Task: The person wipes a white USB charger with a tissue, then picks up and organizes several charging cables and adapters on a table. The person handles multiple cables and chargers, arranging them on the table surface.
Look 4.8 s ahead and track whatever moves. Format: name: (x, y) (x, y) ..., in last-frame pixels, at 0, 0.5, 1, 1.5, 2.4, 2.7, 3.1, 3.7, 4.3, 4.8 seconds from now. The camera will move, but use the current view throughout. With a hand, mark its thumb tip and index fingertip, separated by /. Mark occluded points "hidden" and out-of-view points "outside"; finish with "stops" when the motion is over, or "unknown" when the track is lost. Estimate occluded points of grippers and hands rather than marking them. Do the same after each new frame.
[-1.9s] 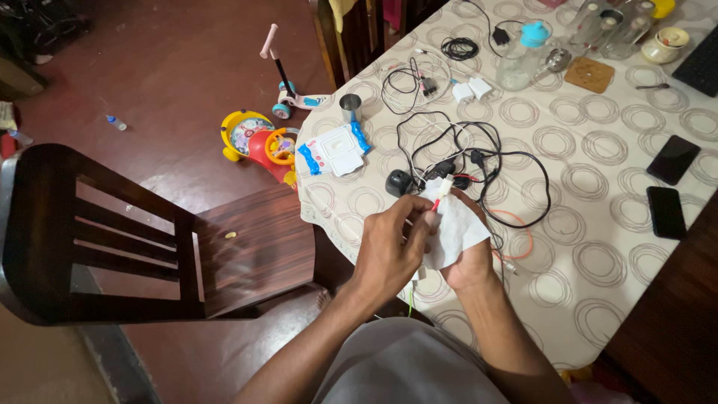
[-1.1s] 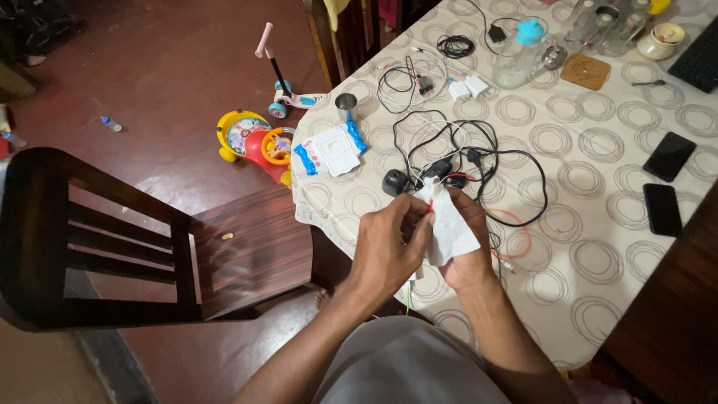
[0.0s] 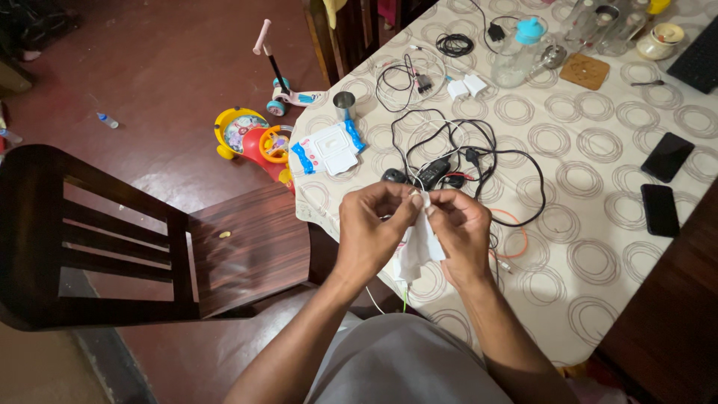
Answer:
white tissue: (420, 238) (421, 241) (425, 240) (425, 241) (426, 237) (418, 240) (418, 243) (433, 229) (422, 237) (422, 230)
right hand: (429, 207)/(425, 201) (435, 209)/(429, 204) (438, 206)/(432, 203) (438, 206)/(431, 200) (443, 206)/(434, 199) (431, 208)/(431, 200) (433, 208)/(430, 205) (446, 200)/(433, 193) (435, 208)/(432, 203) (433, 208)/(431, 201)

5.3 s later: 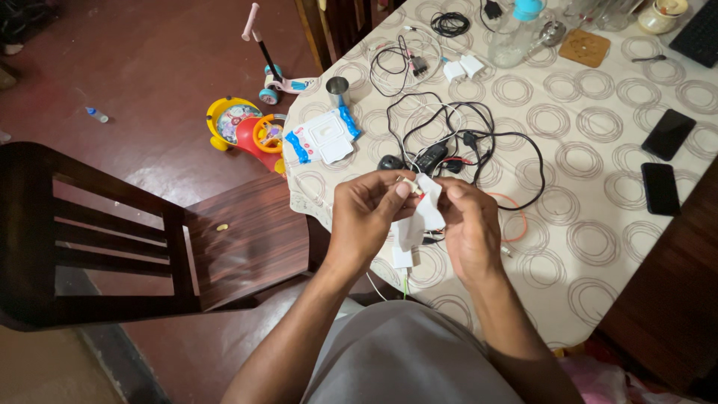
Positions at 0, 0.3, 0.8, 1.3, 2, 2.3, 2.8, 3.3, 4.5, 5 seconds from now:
white tissue: (420, 214) (425, 219) (428, 190) (419, 188) (397, 153) (396, 166) (372, 157) (343, 162) (346, 144) (346, 137)
red cable with white USB connector: (412, 189) (419, 192) (417, 187) (411, 192) (380, 166) (364, 139) (345, 121) (333, 126) (317, 120) (318, 120)
left hand: (407, 185)/(415, 178) (415, 191)/(424, 183) (416, 195)/(417, 176) (412, 195)/(417, 174) (382, 170)/(390, 150) (366, 145)/(370, 127) (339, 127)/(344, 110) (328, 131)/(334, 115) (318, 125)/(311, 105) (321, 130)/(310, 110)
right hand: (452, 195)/(430, 187) (436, 195)/(429, 191) (450, 183)/(446, 177) (421, 195)/(426, 182) (413, 165)/(414, 157) (409, 154)/(411, 145) (389, 140)/(391, 133) (362, 143)/(368, 135) (358, 142)/(358, 133) (366, 136)/(356, 146)

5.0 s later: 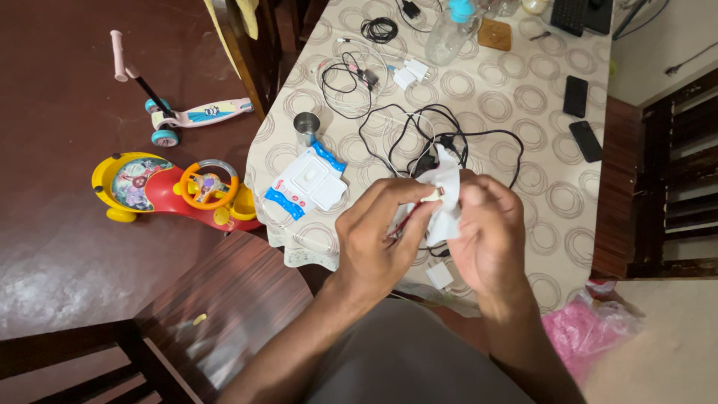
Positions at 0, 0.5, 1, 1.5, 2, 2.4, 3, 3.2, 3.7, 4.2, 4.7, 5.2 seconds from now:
white tissue: (442, 199) (440, 212) (441, 207) (437, 204) (436, 209) (429, 216) (426, 209) (429, 209) (421, 213) (427, 208) stops
red cable with white USB connector: (431, 196) (438, 196) (436, 196) (437, 193) (439, 192) (433, 193) (424, 188) (423, 186) (420, 185) (431, 191) (432, 191) (427, 187)
left hand: (432, 204)/(423, 188) (429, 204)/(425, 194) (429, 202)/(427, 193) (428, 203)/(425, 196) (428, 208)/(429, 194) (432, 203)/(422, 197) (421, 197)/(414, 190) (422, 194)/(412, 191) (418, 193)/(410, 188) (426, 202)/(420, 192) (434, 203)/(421, 196) (420, 195)/(416, 187)
right hand: (468, 192)/(463, 207) (459, 205)/(449, 197) (453, 196)/(456, 193) (449, 192)/(448, 186) (447, 187)/(446, 182) (439, 192)/(436, 187) (440, 189)/(432, 180) (446, 189)/(434, 177) (425, 205)/(428, 187) (443, 192)/(438, 178) stops

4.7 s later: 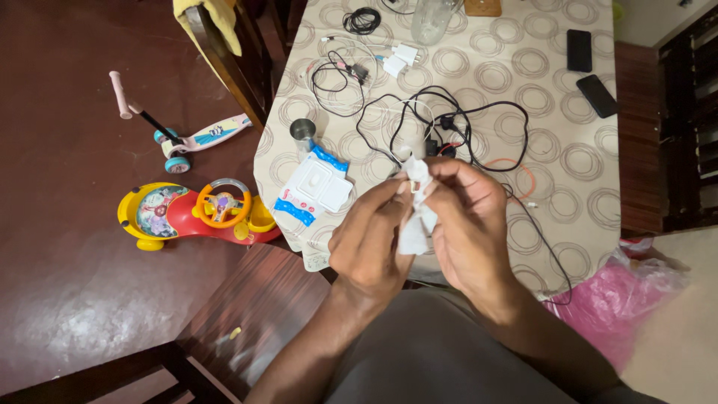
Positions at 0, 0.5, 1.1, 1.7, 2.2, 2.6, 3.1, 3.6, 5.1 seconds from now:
left hand: (416, 199)/(401, 195) (402, 193)/(396, 186) (408, 194)/(410, 173) (397, 198)/(406, 169) (397, 188)/(399, 169) (397, 197)/(406, 175) (400, 195)/(400, 176) (405, 195)/(399, 180) (409, 199)/(409, 188)
right hand: (428, 187)/(422, 177) (430, 184)/(426, 171) (428, 196)/(424, 182) (424, 189)/(419, 182) (431, 192)/(421, 178) (426, 190)/(422, 184) (423, 184)/(418, 178) (466, 180)/(422, 178) (430, 196)/(430, 186)

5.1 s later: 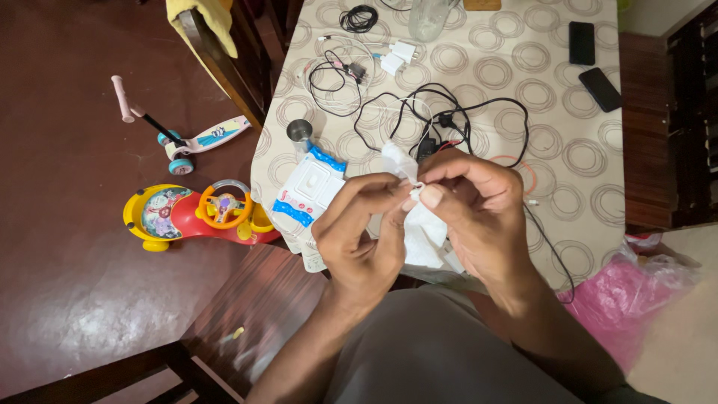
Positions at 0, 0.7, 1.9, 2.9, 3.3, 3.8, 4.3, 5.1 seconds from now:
white tissue: (421, 220) (416, 219) (406, 214) (403, 221) (399, 220) (401, 218) (401, 214) (406, 213)
red cable with white USB connector: (414, 191) (416, 192) (408, 186) (402, 181) stops
left hand: (406, 197)/(405, 187) (408, 201)/(406, 194) (394, 192)/(396, 172) (393, 189)/(395, 167) (407, 198)/(396, 171) (403, 197)/(396, 175) (402, 193)/(392, 171) (392, 192)/(394, 170)
right hand: (428, 194)/(427, 184) (429, 184)/(421, 182) (414, 192)/(416, 183) (426, 178)/(417, 172) (418, 186)/(417, 175) (414, 180)/(412, 181) (413, 180)/(410, 181) (411, 170)/(410, 168)

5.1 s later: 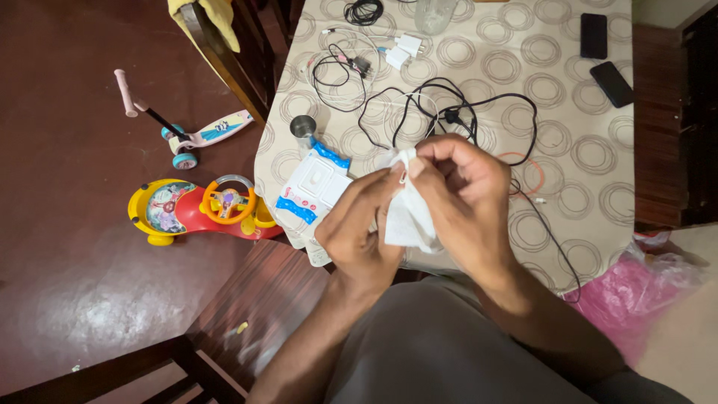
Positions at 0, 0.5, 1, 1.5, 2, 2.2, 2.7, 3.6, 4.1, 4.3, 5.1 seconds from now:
white tissue: (408, 209) (411, 210) (411, 205) (408, 203) (421, 195) (423, 192) (441, 184) (543, 198) (548, 196) (554, 199) (573, 204)
red cable with white USB connector: (403, 176) (402, 176) (401, 171) (405, 173) (411, 172) (408, 169) (431, 158) (540, 170) (549, 173) (559, 177) (561, 171)
left hand: (393, 188)/(395, 165) (383, 186)/(393, 161) (394, 179)/(391, 165) (395, 179)/(390, 169) (401, 175)/(398, 166) (400, 175)/(396, 165) (424, 165)/(419, 152) (521, 178)/(536, 163) (531, 179)/(547, 166) (539, 183)/(559, 170) (558, 183)/(557, 165)
right hand: (413, 165)/(412, 163) (412, 166)/(408, 165) (415, 166)/(410, 162) (417, 167)/(411, 165) (427, 154)/(422, 152) (426, 156)/(424, 151) (453, 154)/(448, 139) (538, 173)/(534, 169) (549, 176)/(547, 170) (551, 173)/(549, 170) (560, 174)/(556, 172)

